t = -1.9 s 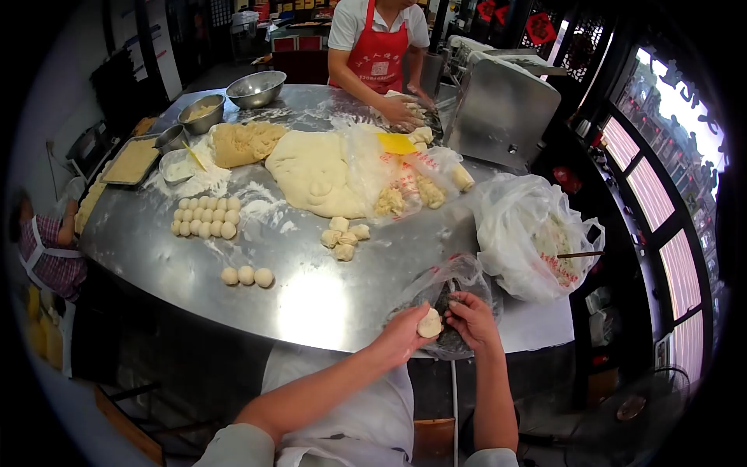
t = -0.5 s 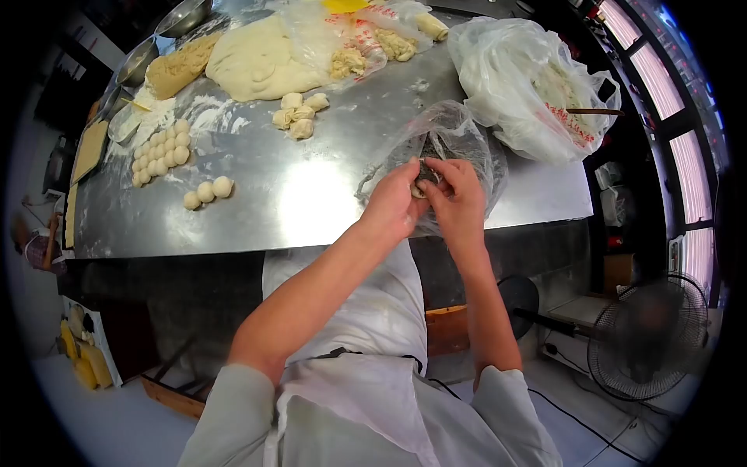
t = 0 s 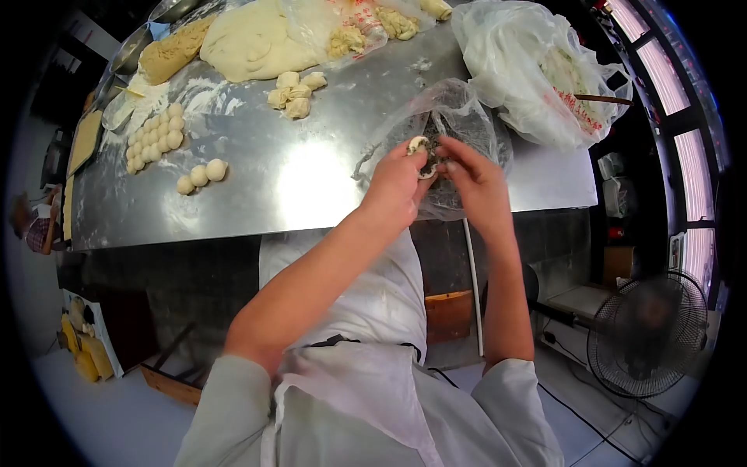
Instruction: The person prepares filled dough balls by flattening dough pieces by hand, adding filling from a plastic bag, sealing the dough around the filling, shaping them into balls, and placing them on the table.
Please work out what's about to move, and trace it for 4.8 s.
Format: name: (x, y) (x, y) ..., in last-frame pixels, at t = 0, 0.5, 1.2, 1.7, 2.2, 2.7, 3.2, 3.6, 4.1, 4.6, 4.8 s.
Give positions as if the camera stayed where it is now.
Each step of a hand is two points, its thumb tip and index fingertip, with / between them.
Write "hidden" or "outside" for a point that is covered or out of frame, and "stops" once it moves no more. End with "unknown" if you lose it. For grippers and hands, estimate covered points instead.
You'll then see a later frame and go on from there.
dough piece: (423, 158) (413, 153) (438, 156) (434, 152) (439, 151) (444, 147) (441, 147) (446, 141) (442, 155) (448, 164) (421, 170)
left hand: (420, 149)/(428, 139) (408, 144)/(417, 136) (426, 141)/(443, 138) (434, 140)/(443, 134) (433, 139)/(443, 138) (444, 148)/(450, 148) (442, 130)/(452, 140) (456, 148)/(457, 154) (436, 134)/(448, 143) (432, 143)/(453, 147) (406, 152)/(423, 158)
right hand: (448, 166)/(444, 144) (436, 174)/(437, 159) (457, 156)/(448, 141) (454, 164)/(450, 140) (434, 173)/(456, 125) (428, 151)/(441, 126) (424, 161)/(444, 121) (430, 152)/(442, 124) (418, 167)/(437, 127) (440, 165)/(444, 124) (411, 178)/(444, 110)

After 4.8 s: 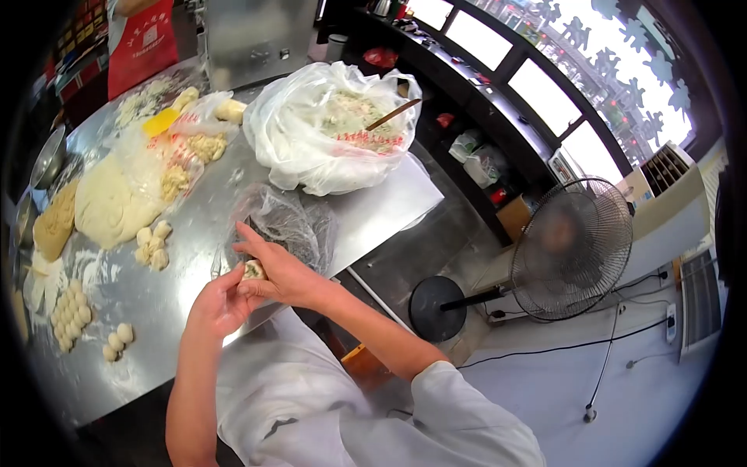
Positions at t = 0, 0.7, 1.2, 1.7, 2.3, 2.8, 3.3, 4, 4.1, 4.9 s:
dough piece: (252, 274) (176, 319) (158, 319) (159, 317) (160, 318) (161, 317) (162, 315) (178, 321) (179, 321) (189, 324)
small pinch of dough: hidden hidden hidden hidden (177, 198) (168, 200) (194, 214) (176, 314) (176, 315) hidden
left hand: (237, 265)/(254, 262) (173, 314)/(183, 302) (156, 319)/(155, 303) (156, 317)/(157, 301) (155, 317)/(157, 299) (157, 320)/(158, 302) (154, 314)/(157, 296) (172, 318)/(176, 302) (171, 317)/(176, 301) (168, 314)/(190, 311)
right hand: (244, 285)/(244, 222) (177, 343)/(149, 290) (178, 199)/(183, 192) (170, 195)/(172, 193) (175, 203)/(177, 198) (172, 202)/(174, 203) (192, 209)/(191, 208) (180, 318)/(173, 306) (180, 320)/(173, 303) (182, 334)/(165, 310)

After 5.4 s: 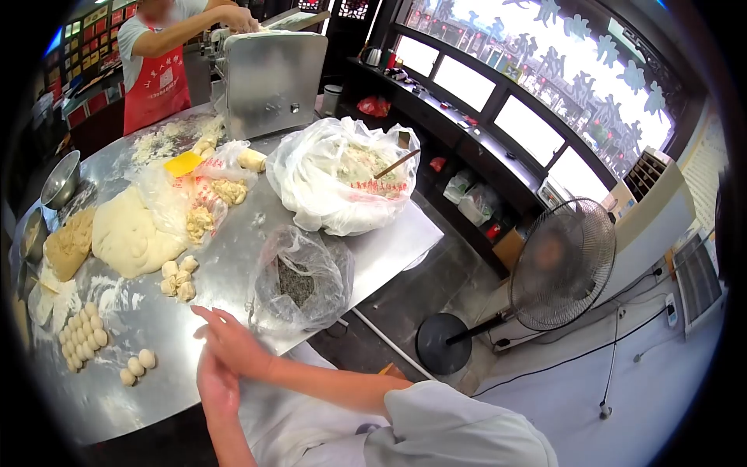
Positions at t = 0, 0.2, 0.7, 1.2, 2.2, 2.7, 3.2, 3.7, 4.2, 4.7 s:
dough piece: (212, 345) (207, 344) hidden hidden hidden hidden (214, 356) (210, 353) (156, 350) (158, 350)
left hand: (204, 343)/(215, 331) (197, 350)/(207, 337) (195, 350)/(209, 333) (196, 350)/(211, 335) (208, 352)/(223, 336) (204, 353)/(218, 338) (217, 360)/(195, 342) (184, 382)/(181, 374) stops
right hand: (206, 337)/(196, 312) (198, 358)/(189, 310) (196, 344)/(192, 328) (198, 345)/(195, 330) (212, 354)/(207, 339) (215, 371)/(204, 347) (237, 347)/(230, 332) (209, 368)/(194, 349) (158, 368)/(145, 347) (170, 296)/(162, 285)

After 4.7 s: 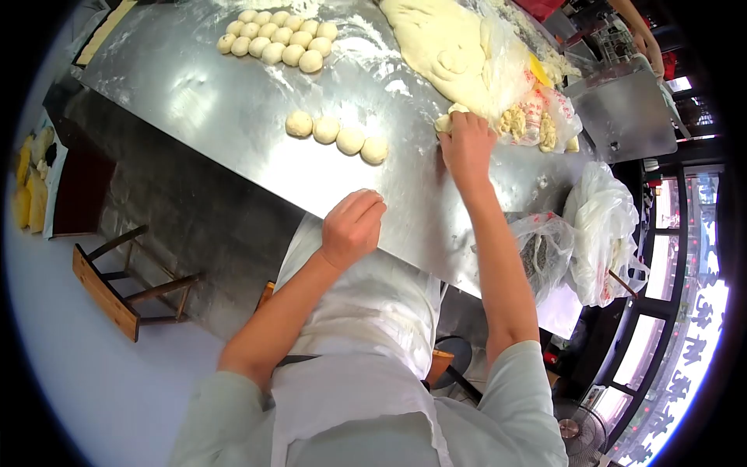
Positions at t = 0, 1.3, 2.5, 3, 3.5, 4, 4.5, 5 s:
dough piece: (446, 124) (452, 220) (439, 268) (464, 303) (491, 297) (520, 275) (524, 271) (524, 267)
left hand: (373, 211)/(381, 206) (395, 206)/(402, 192) (445, 235)/(457, 242) (480, 299)/(485, 289) (509, 294)/(511, 285) (535, 263)/(532, 263) (531, 256)/(536, 262) (533, 262)/(534, 260)
right hand: (445, 134)/(453, 120) (479, 198)/(495, 183) (451, 258)/(462, 239) (510, 285)/(530, 269) (511, 277)/(519, 257) (532, 270)/(530, 263) (534, 283)/(541, 268) (533, 282)/(540, 272)

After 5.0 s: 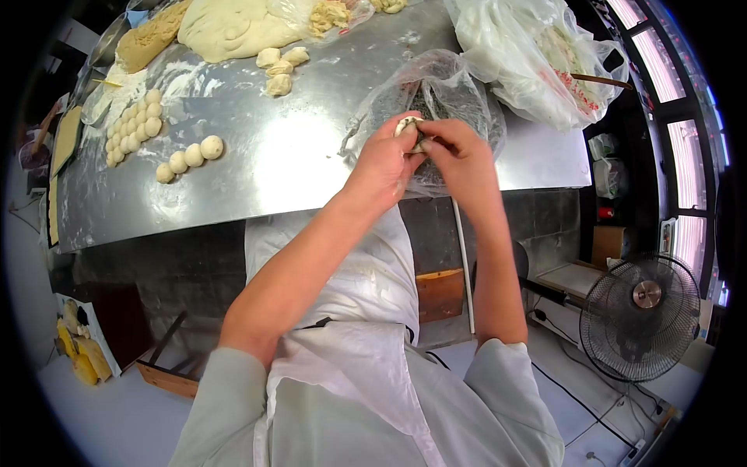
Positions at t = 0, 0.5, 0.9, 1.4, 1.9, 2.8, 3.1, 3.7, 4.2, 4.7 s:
dough piece: (411, 134) (414, 128) (413, 127) (413, 123) (400, 139) (274, 162) (271, 152) (289, 161) (272, 169) (244, 184)
left hand: (411, 122)/(421, 118) (406, 118)/(418, 116) (422, 121)/(426, 124) (400, 104)/(423, 112) (404, 129)/(413, 129) (251, 134)/(279, 145) (247, 145)/(272, 137) (266, 153)/(302, 149) (250, 160)/(287, 164) (223, 185)/(252, 173)
right hand: (429, 143)/(427, 126) (415, 146)/(429, 97) (399, 141)/(409, 106) (394, 144)/(413, 94) (381, 149)/(385, 106) (256, 166)/(256, 131) (255, 139)/(253, 128) (264, 145)/(263, 156) (242, 169)/(250, 167) (221, 174)/(218, 167)

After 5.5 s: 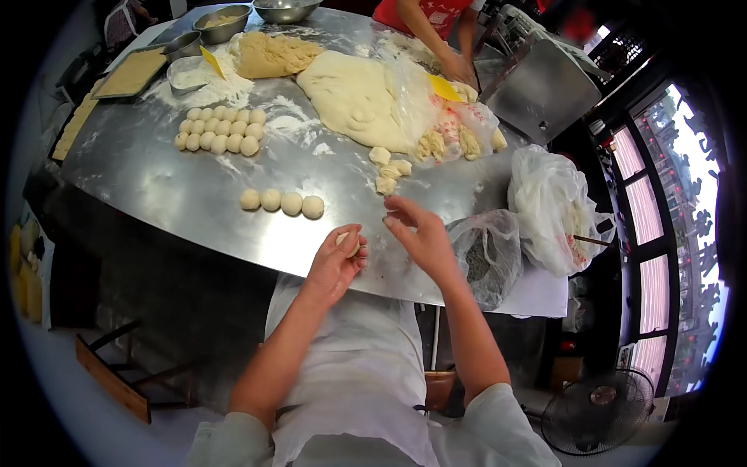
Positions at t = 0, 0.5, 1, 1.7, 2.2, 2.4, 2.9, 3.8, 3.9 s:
dough piece: (349, 244) (354, 235) (352, 234) (357, 234) (358, 238) (357, 237) (356, 236) (364, 238) (363, 239)
small pinch of dough: hidden hidden (421, 148) (421, 156) (429, 169) (424, 177) stops
left hand: (347, 231)/(359, 228) (349, 225)/(363, 222) (345, 224)/(361, 221) (350, 225)/(366, 223) (353, 230)/(365, 224) (353, 229)/(365, 222) (356, 233)/(365, 224) (363, 237)/(374, 228) (363, 237)/(373, 228)
right hand: (389, 221)/(391, 200) (431, 154)/(433, 157) (414, 152)/(421, 153) (419, 162)/(424, 162) (432, 173)/(432, 169) (432, 178)/(429, 171) stops

